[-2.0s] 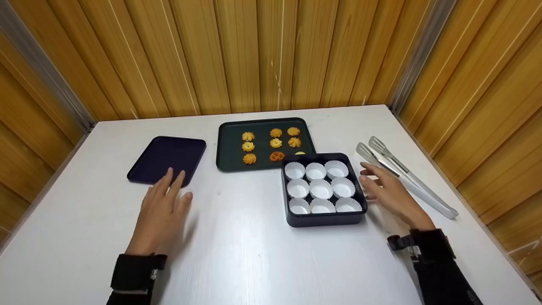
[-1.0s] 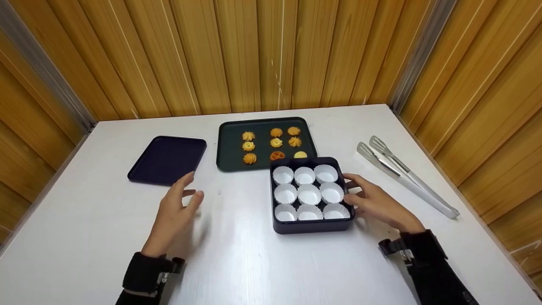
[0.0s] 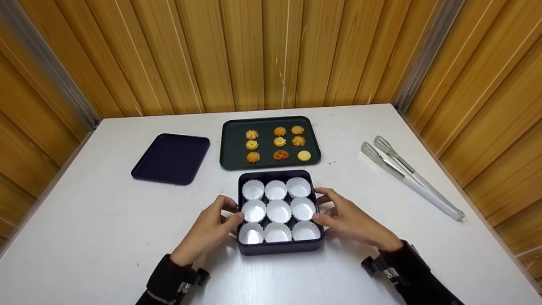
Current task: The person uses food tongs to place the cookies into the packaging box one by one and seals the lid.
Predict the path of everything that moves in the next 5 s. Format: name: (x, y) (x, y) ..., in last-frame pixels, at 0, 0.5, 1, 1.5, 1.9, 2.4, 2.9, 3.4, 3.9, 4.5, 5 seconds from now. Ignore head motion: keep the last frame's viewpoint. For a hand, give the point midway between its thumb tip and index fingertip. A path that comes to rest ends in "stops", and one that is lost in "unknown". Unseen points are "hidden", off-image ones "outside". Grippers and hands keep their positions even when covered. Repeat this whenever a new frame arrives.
metal tongs with white handles: (412, 178) (412, 178) (412, 178) (412, 178) (412, 178) (409, 175) (374, 145) (349, 153) (345, 158) stops
right hand: (317, 206) (316, 208) (339, 188) (409, 174) (424, 182) (420, 181) (381, 151) (359, 158) (353, 163) stops

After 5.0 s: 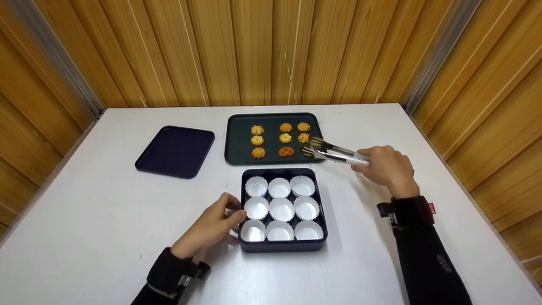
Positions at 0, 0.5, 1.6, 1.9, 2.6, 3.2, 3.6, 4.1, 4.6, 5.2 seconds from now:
metal tongs with white handles: (352, 158) (351, 157) (320, 167) (314, 175) (311, 177) (312, 178) (328, 159) (343, 143) (341, 148) (344, 149)
smooth pale round cookie: (309, 151) (309, 150) (261, 172) (256, 180) (256, 183) (257, 188) stops
right hand: (359, 162) (359, 162) (331, 172) (323, 178) (316, 182) (316, 183) (336, 167) (352, 150) stops

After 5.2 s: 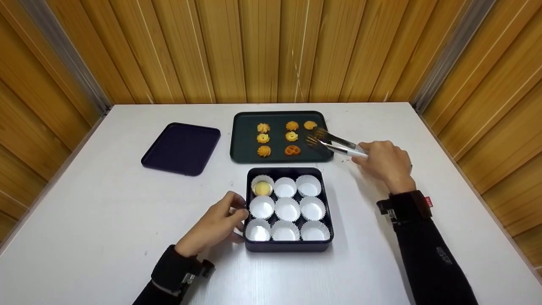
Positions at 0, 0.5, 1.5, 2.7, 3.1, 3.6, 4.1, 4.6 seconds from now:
metal tongs with white handles: (351, 149) (354, 149) (351, 157) (340, 176) (338, 176) (342, 175) (358, 138) (351, 141)
golden star-shaped cookie: (313, 140) (313, 141) (295, 147) (287, 179) (286, 182) (285, 190) stops
right hand: (360, 155) (362, 154) (362, 162) (348, 180) (346, 181) (350, 180) (368, 146) (361, 149)

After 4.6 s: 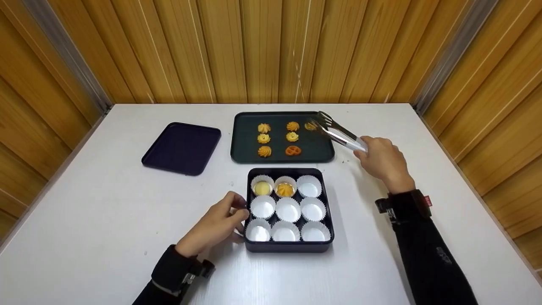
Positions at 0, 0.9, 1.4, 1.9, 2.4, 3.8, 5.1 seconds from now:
metal tongs with white handles: (351, 141) (342, 141) (352, 145) (359, 151) (359, 151) (369, 173) (366, 175)
golden ridged round cookie: (311, 126) (312, 125) (315, 134) (319, 146) (317, 147) (307, 172) (306, 190)
right hand: (362, 150) (354, 148) (362, 151) (369, 157) (370, 155) (384, 180) (373, 182)

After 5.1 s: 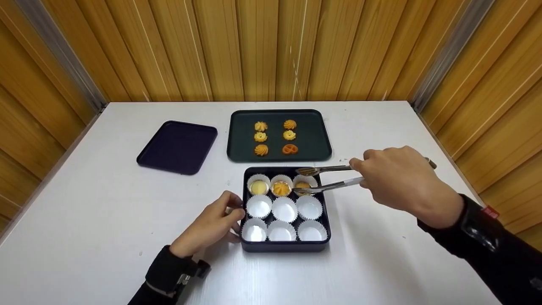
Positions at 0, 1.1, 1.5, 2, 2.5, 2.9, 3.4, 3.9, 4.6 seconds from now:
metal tongs with white handles: (362, 174) (336, 148) (334, 146) (336, 147) (336, 149) (335, 150) (340, 149) (330, 176) (319, 197)
brown pretzel-shaped cookie: (290, 149) (290, 149) (290, 147) (291, 147) (291, 146) (291, 146) (290, 141) (270, 170) (260, 202)
right hand: (370, 181) (347, 154) (348, 154) (350, 156) (349, 159) (349, 159) (354, 159) (345, 182) (334, 200)

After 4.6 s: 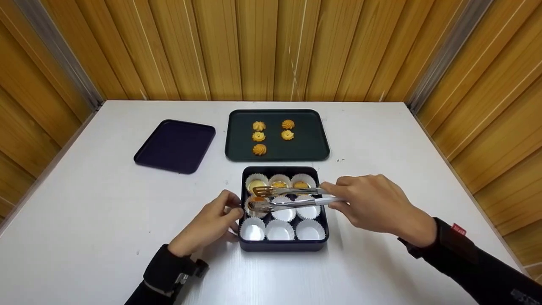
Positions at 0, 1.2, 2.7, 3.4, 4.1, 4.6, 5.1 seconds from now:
metal tongs with white handles: (318, 197) (330, 164) (327, 140) (335, 142) (350, 150) (346, 191) (339, 197)
yellow swirl ring cookie: (287, 135) (287, 135) (289, 137) (296, 145) (294, 151) (284, 197) (280, 206)
right hand: (332, 199) (343, 172) (340, 149) (350, 152) (367, 161) (363, 198) (357, 204)

